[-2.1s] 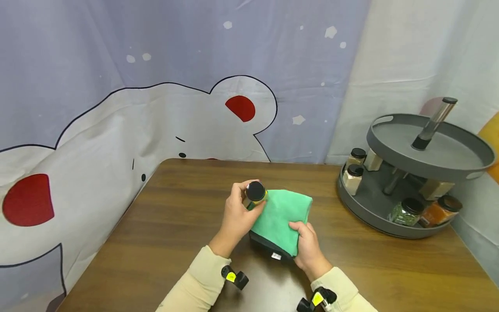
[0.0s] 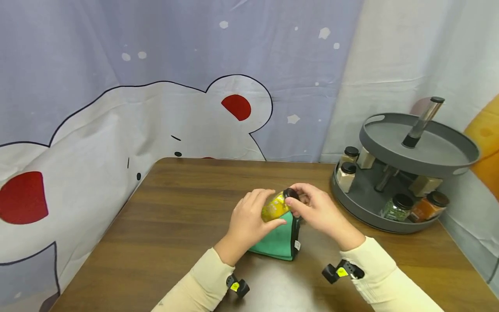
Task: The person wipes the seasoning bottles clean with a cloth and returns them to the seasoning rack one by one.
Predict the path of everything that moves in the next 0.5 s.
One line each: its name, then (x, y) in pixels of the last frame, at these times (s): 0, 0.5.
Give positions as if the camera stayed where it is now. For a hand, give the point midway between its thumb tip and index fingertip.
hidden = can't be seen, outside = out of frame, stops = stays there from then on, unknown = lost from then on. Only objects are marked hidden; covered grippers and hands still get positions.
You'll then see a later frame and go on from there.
yellow seasoning bottle with black lid: (279, 205) (368, 182)
left hand: (276, 205) (236, 189)
right hand: (288, 195) (369, 176)

